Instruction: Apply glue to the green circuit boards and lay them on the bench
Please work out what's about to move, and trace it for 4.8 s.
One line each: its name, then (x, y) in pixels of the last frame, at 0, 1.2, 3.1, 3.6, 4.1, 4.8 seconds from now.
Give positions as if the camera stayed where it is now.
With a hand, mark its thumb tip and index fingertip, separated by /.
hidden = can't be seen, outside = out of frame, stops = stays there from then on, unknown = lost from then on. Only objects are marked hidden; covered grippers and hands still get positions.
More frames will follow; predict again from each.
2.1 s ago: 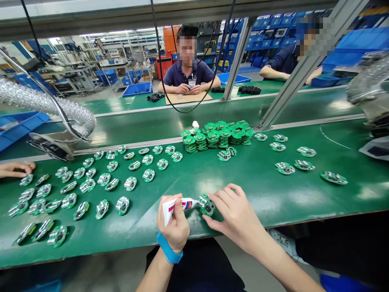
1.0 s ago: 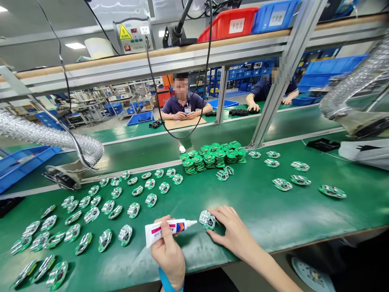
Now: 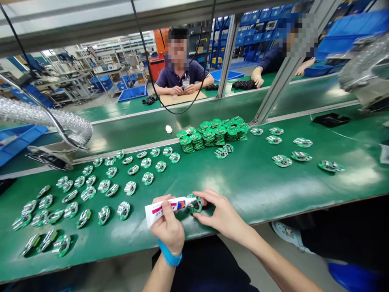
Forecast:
white glue tube: (167, 208) (174, 213) hidden hidden (170, 209) (172, 186)
round green circuit board: (194, 204) (195, 204) hidden (292, 128) stops
round green circuit board: (229, 148) (229, 148) (229, 148) (229, 148) (231, 149) (231, 174)
left hand: (163, 201)/(170, 200) (173, 206)/(177, 204) unknown
right hand: (197, 214)/(190, 197) (198, 213)/(192, 198) (293, 123)/(299, 121) (248, 142)/(244, 141) (233, 155)/(232, 151) (233, 180)/(229, 170)

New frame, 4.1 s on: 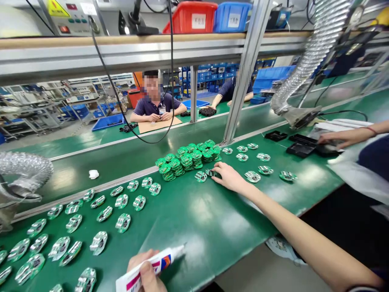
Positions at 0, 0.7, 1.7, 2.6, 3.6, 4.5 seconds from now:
white glue tube: (150, 268) (149, 236) (149, 237) (163, 234) (157, 239) (155, 244)
round green circuit board: (210, 173) (214, 200) (197, 221) (188, 227) stops
left hand: (144, 264)/(146, 259) (137, 228)/(149, 224) (150, 224)/(150, 223) (167, 225)/(167, 221) (159, 228)/(161, 225) (157, 232)/(159, 228)
right hand: (212, 179)/(211, 175) (217, 207)/(211, 196) (200, 231)/(195, 215) (189, 237)/(187, 223) stops

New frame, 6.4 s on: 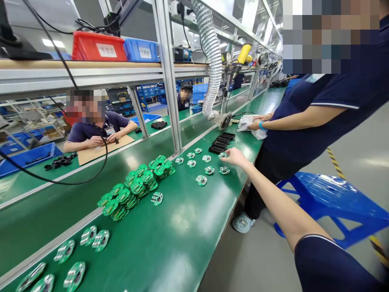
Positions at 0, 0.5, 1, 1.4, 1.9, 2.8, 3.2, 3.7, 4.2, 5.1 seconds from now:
round green circuit board: (223, 155) (228, 161) (227, 165) stops
round green circuit board: (157, 198) (157, 198) (157, 198) (156, 223) (154, 259) outside outside outside stops
right hand: (220, 155)/(223, 153) (226, 159)/(231, 155) (160, 210)/(158, 195) (159, 232)/(157, 221) (158, 273)/(152, 250) outside/(144, 289) outside outside outside/(147, 286) outside/(147, 291)

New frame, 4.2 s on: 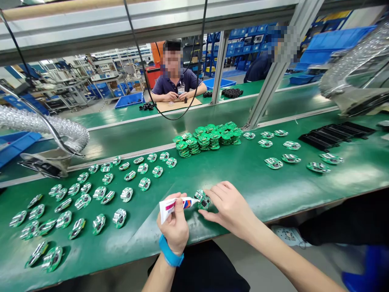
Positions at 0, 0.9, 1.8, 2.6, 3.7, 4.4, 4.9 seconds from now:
white glue tube: (176, 206) (181, 211) (168, 211) hidden outside (134, 230) (134, 236)
round green circuit board: (202, 200) (201, 201) (203, 200) (254, 147) hidden (253, 150) (253, 150)
left hand: (178, 199)/(180, 197) (185, 202)/(183, 200) (174, 199)/(172, 198) unknown
right hand: (199, 205)/(204, 197) (198, 208)/(204, 199) (201, 209)/(207, 198) (250, 146)/(253, 141) (187, 152)/(182, 139) (184, 154)/(177, 137) (184, 156)/(173, 137)

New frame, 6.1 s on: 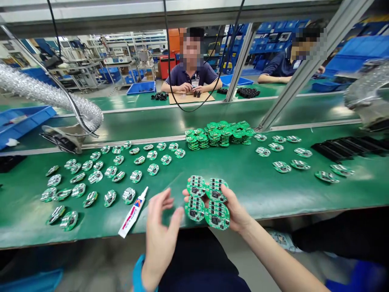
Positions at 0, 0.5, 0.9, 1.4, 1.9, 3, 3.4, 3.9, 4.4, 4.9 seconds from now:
stack of green circuit boards: (207, 201) (212, 188) (210, 182) (212, 181) (215, 183) (232, 158) stops
stack of green circuit boards: (226, 130) (226, 130) (226, 130) (226, 130) (226, 130) (226, 130) (224, 128) (223, 126) (222, 121) (233, 162)
left hand: (180, 208)/(168, 194) (208, 184)/(202, 184) (205, 174)/(199, 177) (212, 173)/(206, 176) (211, 176)/(204, 166) (224, 158)/(225, 154) (227, 137)/(226, 123) (223, 136)/(223, 115) (226, 133)/(224, 112) (239, 152)/(234, 164)
right hand: (218, 182)/(193, 186) (214, 184)/(213, 193) (216, 178)/(213, 187) (212, 178)/(211, 176) (212, 187)/(207, 179) (230, 156)/(230, 152) (227, 156)/(227, 150) (232, 150)/(231, 145) (232, 152)/(230, 149) (235, 156)/(234, 157)

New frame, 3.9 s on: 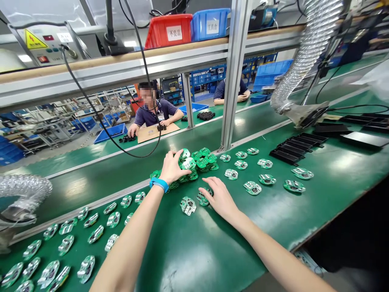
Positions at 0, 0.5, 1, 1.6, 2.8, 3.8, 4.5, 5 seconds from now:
stack of green circuit boards: (187, 161) (183, 158) (195, 216) (194, 222) (202, 242) (207, 233) (205, 210) (201, 214)
left hand: (190, 172)/(183, 150) (190, 169)/(181, 148) (190, 209)/(198, 216) (188, 222)/(189, 225) (199, 228)/(195, 228) (205, 211)/(199, 216) (200, 211)/(197, 210) (184, 177)/(181, 167)
right hand: (200, 187)/(199, 180) (200, 189)/(199, 184) (195, 207)/(196, 204) (191, 220)/(192, 222) (195, 257)/(194, 250) (204, 230)/(195, 222) (204, 206)/(199, 200) (206, 197)/(204, 193)

